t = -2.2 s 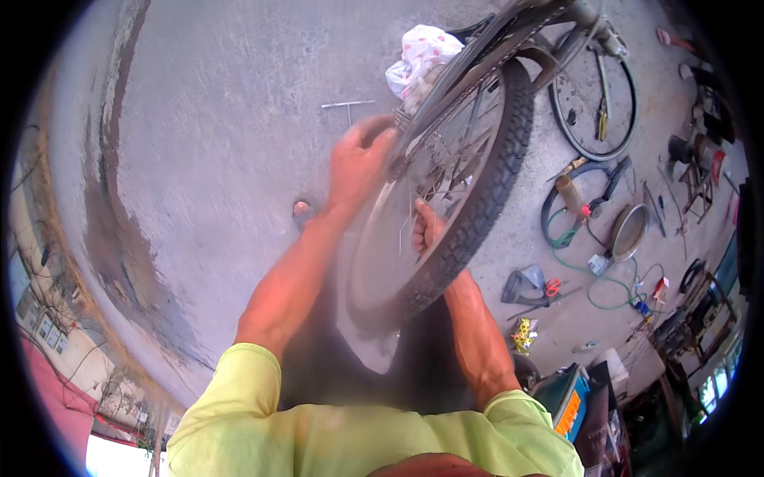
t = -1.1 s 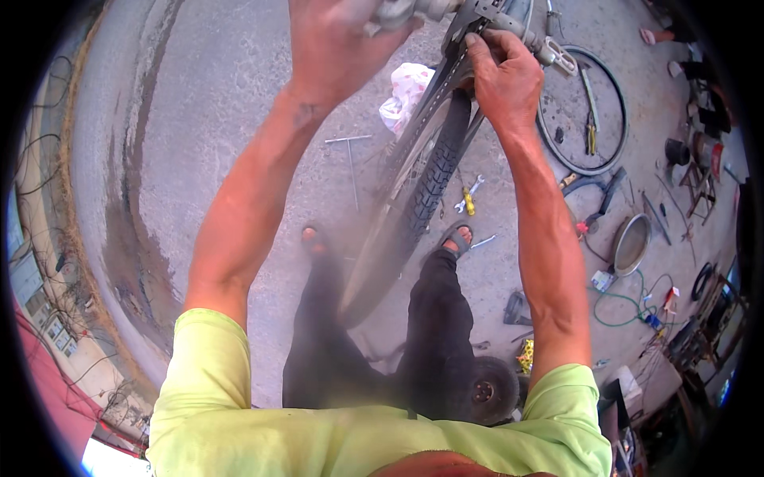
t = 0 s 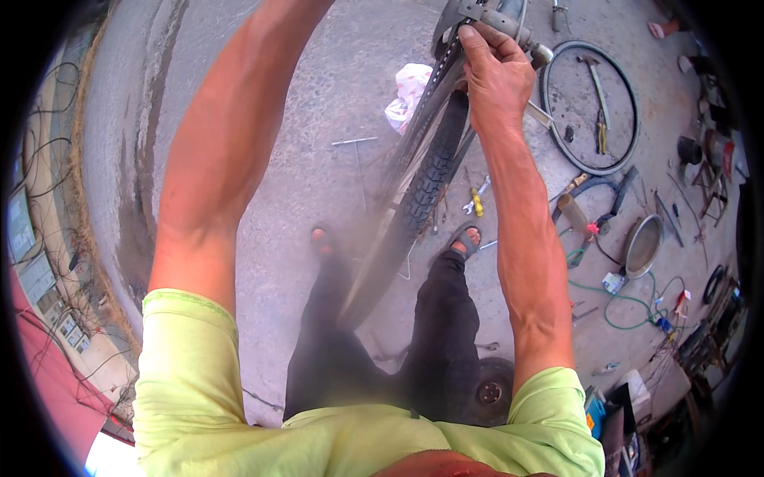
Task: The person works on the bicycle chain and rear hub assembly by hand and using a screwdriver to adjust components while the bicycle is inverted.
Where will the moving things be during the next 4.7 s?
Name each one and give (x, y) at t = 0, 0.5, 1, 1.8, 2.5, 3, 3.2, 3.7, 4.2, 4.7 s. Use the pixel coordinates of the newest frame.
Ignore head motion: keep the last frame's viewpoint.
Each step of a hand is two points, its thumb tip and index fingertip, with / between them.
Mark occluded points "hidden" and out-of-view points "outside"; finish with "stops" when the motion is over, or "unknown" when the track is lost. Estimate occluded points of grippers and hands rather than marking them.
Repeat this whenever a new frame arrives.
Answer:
bicycle pedal with crank arm: (540, 114) (535, 143) (528, 124) (518, 154) (531, 166) (556, 176) (561, 178) (597, 156) (649, 32) (586, 30)
bicycle chain: (439, 69) (444, 69) (461, 54) (470, 152) (463, 139) (475, 53) (468, 44) (490, 33) (476, 37) (524, 151)
left hand: outside outside (443, 70)/(437, 66) (445, 54)/(429, 56) (460, 52)/(434, 53) (456, 60)/(437, 54) (456, 63)/(439, 54) (452, 51)/(433, 44) (452, 67)/(435, 52) (375, 163)/(368, 146)
right hand: (461, 26)/(467, 28) (458, 36)/(465, 36) (545, 122)/(536, 128) (542, 153)/(534, 168) (537, 176)/(538, 173) (563, 188)/(563, 174) (569, 187)/(567, 172) (615, 162)/(601, 153) (666, 39)/(651, 54) (591, 52)/(594, 70)

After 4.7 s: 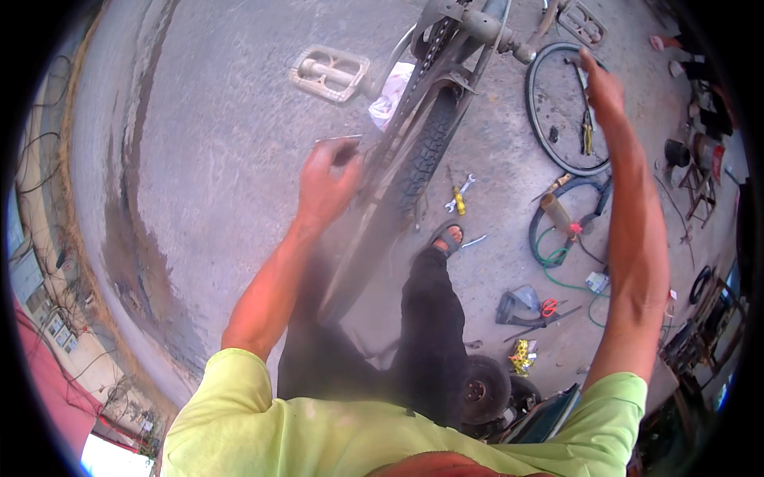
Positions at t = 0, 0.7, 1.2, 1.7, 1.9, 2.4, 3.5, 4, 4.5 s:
small rusty metal clamp: hidden hidden hidden hidden hidden hidden (449, 170) (426, 159) (421, 157)
left hand: (356, 159)/(350, 142) (322, 212)/(320, 206) (436, 34)/(414, 2) (443, 32)/(416, 4) (438, 33)/(421, 7) (388, 157)/(379, 121) (422, 285)/(415, 274) (418, 232)/(415, 220) (425, 232)/(425, 223)
right hand: (579, 53)/(581, 72) (438, 265)/(436, 271) (406, 323)/(403, 324) (414, 371)/(408, 374) (418, 375)/(410, 378) (412, 372)/(407, 368) (449, 177)/(443, 175) (440, 169)/(422, 160) (422, 163)/(412, 161)

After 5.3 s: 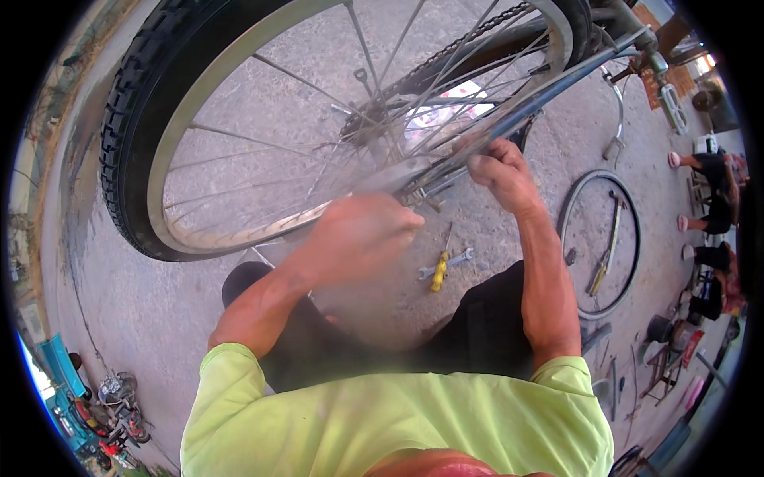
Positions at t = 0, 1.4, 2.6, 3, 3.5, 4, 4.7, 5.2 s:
left hand: (400, 237)/(415, 223) (449, 167)/(424, 149) (438, 150)/(419, 129) (444, 143)/(430, 138) (450, 147)/(442, 139) stops
right hand: (470, 152)/(456, 146) (448, 164)/(425, 140) (454, 158)/(439, 138) (466, 171)/(442, 145) (495, 150)/(481, 130) (492, 151)/(478, 134) (501, 155)/(487, 141) (500, 156)/(495, 151)

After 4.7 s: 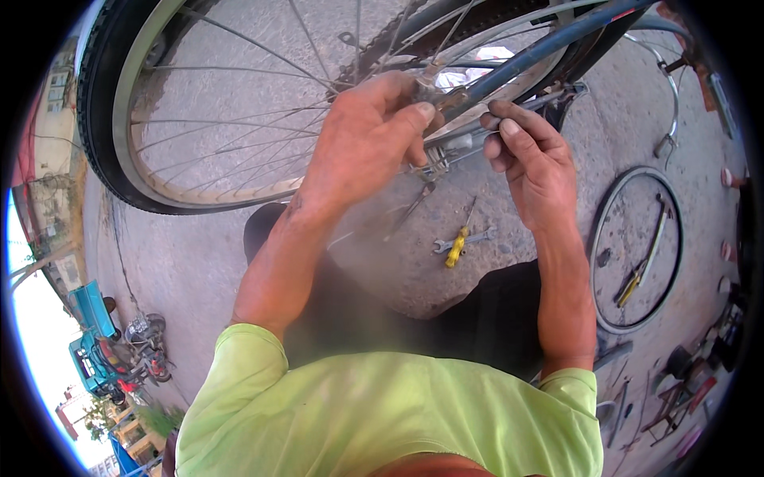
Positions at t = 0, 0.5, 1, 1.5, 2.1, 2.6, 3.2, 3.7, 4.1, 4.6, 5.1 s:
small metal bolt: (494, 120) (480, 112) (459, 110) (459, 101) (459, 102) (459, 103) (460, 105) (458, 105) (455, 102) (448, 103) (482, 118)
left hand: (425, 109)/(428, 103) (429, 112)/(425, 100) (432, 112)/(429, 101) (434, 106)/(433, 101) (433, 102)/(436, 100) (440, 99)/(442, 94) (431, 102)/(432, 94) (430, 101)/(427, 94) (428, 101)/(429, 90) (425, 108)/(419, 103) (433, 110)/(432, 100)
right hand: (503, 121)/(490, 104) (494, 120)/(493, 114) (468, 126)/(469, 115) (466, 114)/(471, 106) (463, 121)/(479, 109) (464, 122)/(474, 115) (459, 123)/(471, 114) (457, 120)/(469, 110) (455, 116)/(465, 105) (447, 110)/(464, 97) (449, 113)/(464, 78)

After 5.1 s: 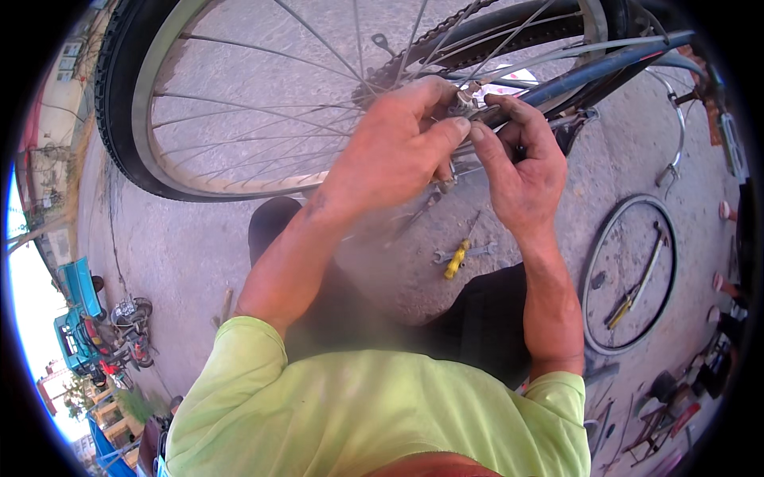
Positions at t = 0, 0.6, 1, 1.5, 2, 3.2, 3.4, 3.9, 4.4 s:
small metal bolt: (505, 138) (535, 159) hidden hidden hidden hidden hidden hidden hidden
left hand: (463, 126)/(460, 115) (472, 127)/(456, 107) (470, 129)/(454, 107) (472, 129)/(459, 106) (470, 130)/(450, 106) (468, 129)/(455, 102) (471, 128)/(458, 99) (477, 125)/(468, 99) (473, 125)/(465, 96)
right hand: (475, 129)/(493, 97) (540, 160)/(523, 127) (516, 118)/(501, 110) (494, 102)/(477, 86) (516, 101)/(481, 88) (492, 93)/(476, 87) (492, 93)/(485, 92) (493, 85)/(486, 88) (491, 90)/(479, 90)

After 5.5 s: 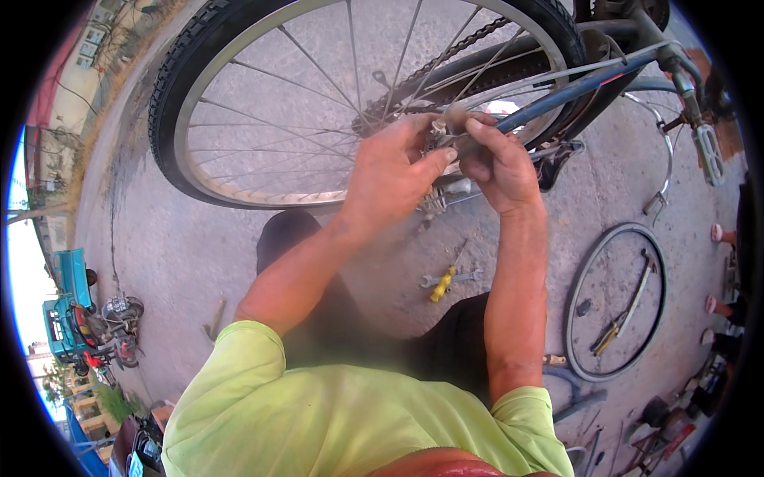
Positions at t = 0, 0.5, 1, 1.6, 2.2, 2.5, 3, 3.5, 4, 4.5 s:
left hand: (447, 153)/(439, 120) (450, 154)/(442, 127) (453, 155)/(445, 129) (452, 167)/(444, 140) (445, 171)/(446, 138) (443, 171)/(445, 140) (438, 165)/(443, 136) stops
right hand: (472, 122)/(456, 120) (472, 122)/(459, 122) (472, 123)/(459, 124) (462, 156)/(457, 169) (466, 153)/(456, 173) (458, 159)/(465, 169) (465, 152)/(464, 173) (464, 152)/(447, 174) (467, 150)/(460, 172) (461, 153)/(458, 170)

